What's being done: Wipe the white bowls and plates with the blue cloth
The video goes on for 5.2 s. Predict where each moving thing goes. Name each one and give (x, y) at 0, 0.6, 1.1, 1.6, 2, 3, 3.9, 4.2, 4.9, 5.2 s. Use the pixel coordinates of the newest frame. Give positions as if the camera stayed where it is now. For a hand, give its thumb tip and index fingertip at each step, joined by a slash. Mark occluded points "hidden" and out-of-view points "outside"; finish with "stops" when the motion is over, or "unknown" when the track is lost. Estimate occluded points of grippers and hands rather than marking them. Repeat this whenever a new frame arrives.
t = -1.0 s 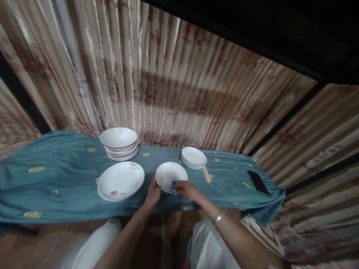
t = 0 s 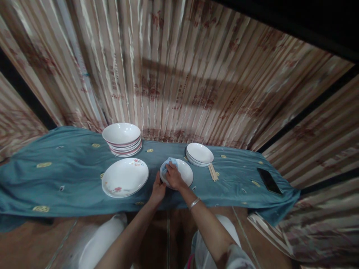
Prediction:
light blue cloth: (169, 165) (175, 185) (186, 172) (176, 168) (167, 164) (177, 182) (167, 166) (177, 160) (186, 182) (171, 187)
right hand: (167, 173)/(164, 165) (179, 188)/(171, 188) (188, 177)/(185, 177) unknown

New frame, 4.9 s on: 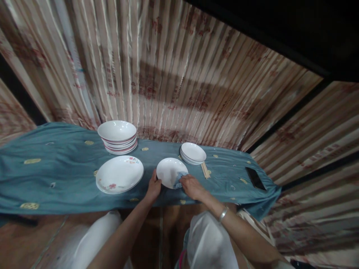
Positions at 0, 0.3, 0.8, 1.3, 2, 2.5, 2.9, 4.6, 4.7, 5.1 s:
small white plate: (172, 173) (173, 173) (173, 173) (172, 174) (172, 173) (173, 173) (173, 173) (174, 172) (174, 172) (179, 174)
light blue cloth: (180, 179) (165, 184) (157, 168) (168, 160) (180, 176) (163, 175) (168, 167) (195, 181) (198, 182) (190, 174)
left hand: (161, 180)/(159, 168) (162, 179)/(160, 169) (158, 173)/(159, 168) (161, 180)/(160, 168) (161, 178)/(161, 168) (160, 178)/(160, 168) (161, 179)/(160, 167) (178, 186)/(184, 184) (177, 183)/(181, 180) (174, 176)/(174, 174)
right hand: (184, 184)/(180, 187) (172, 189)/(164, 188) (162, 178)/(155, 169) (173, 165)/(168, 158) (183, 181)/(182, 183) (167, 181)/(163, 180) (171, 173)/(167, 171) (202, 180)/(199, 177) (204, 180)/(200, 178) (191, 172)/(187, 164)

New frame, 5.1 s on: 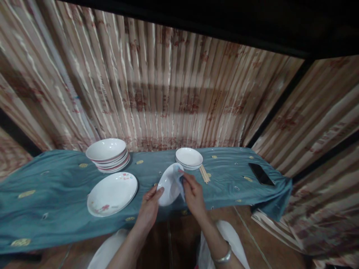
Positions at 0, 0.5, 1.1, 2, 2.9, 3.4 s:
small white plate: (170, 185) (161, 188) (159, 187) (161, 188) (161, 189) (165, 187)
light blue cloth: (181, 183) (161, 167) (164, 186) (160, 170) (164, 190) (153, 189)
left hand: (164, 188)/(167, 185) (152, 182)/(158, 180) (146, 185)/(153, 183) (151, 184)/(156, 179) (147, 188)/(152, 183) (151, 191)/(154, 184)
right hand: (182, 181)/(177, 173) (163, 176)/(162, 163) (160, 200)/(165, 182) (161, 179)/(161, 166) (164, 201)/(166, 185) (151, 198)/(152, 185)

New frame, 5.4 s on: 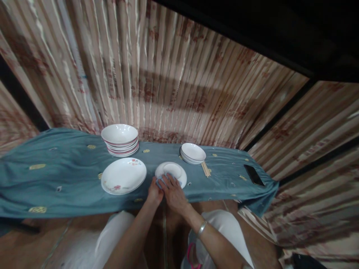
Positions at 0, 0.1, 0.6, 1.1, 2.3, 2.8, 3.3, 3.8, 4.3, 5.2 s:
light blue cloth: (160, 182) (158, 181) (156, 172) (171, 168) (169, 183) (159, 180) (162, 171) (175, 173) (162, 181) (174, 169)
left hand: (157, 178)/(161, 173) (154, 178)/(161, 173) (159, 178)/(161, 172) (160, 178)/(161, 172) (161, 178)/(163, 173) (156, 178)/(160, 174) (159, 177)/(163, 172) (163, 178)/(164, 176) stops
right hand: (164, 191)/(158, 181) (160, 187)/(155, 180) (156, 170)/(156, 172) (172, 164)/(170, 163) (172, 190)/(172, 178) (162, 186)/(157, 177) (162, 169)/(162, 163) (176, 178)/(177, 170) (165, 183)/(161, 175) (175, 167)/(176, 163)

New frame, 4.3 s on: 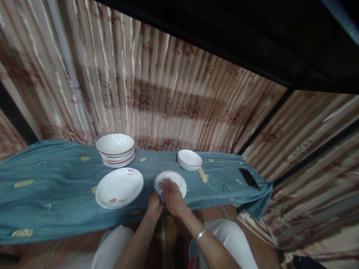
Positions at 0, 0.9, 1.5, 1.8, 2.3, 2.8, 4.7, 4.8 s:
light blue cloth: (160, 191) (171, 177) (178, 188) (174, 194) (165, 194) (161, 188) hidden hidden
right hand: (164, 193)/(159, 184) (173, 175)/(174, 171) (176, 193)/(183, 184) (172, 202)/(179, 189) (169, 204)/(168, 190) (161, 188)/(162, 178) unknown

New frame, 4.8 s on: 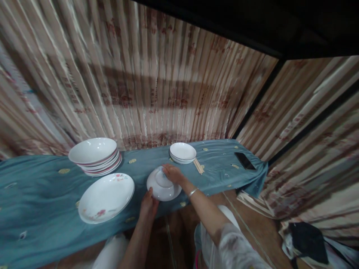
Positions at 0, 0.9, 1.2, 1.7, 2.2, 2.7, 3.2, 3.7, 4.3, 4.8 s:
small white plate: (164, 184) (164, 184) (165, 183) (170, 173) (178, 174) (178, 177) (181, 179) (180, 175) (171, 171) (179, 153)
light blue cloth: hidden (165, 193) (167, 189) (181, 176) (193, 186) (197, 182) (183, 159) (162, 164) (181, 181) (194, 174)
left hand: (153, 187)/(154, 180) (154, 187)/(155, 181) (156, 186)/(157, 180) (158, 184)/(161, 182) (162, 187)/(159, 183) (172, 189)/(167, 181) (174, 190)/(170, 181) (173, 189)/(169, 181) (168, 186)/(162, 177) (176, 164)/(171, 159)

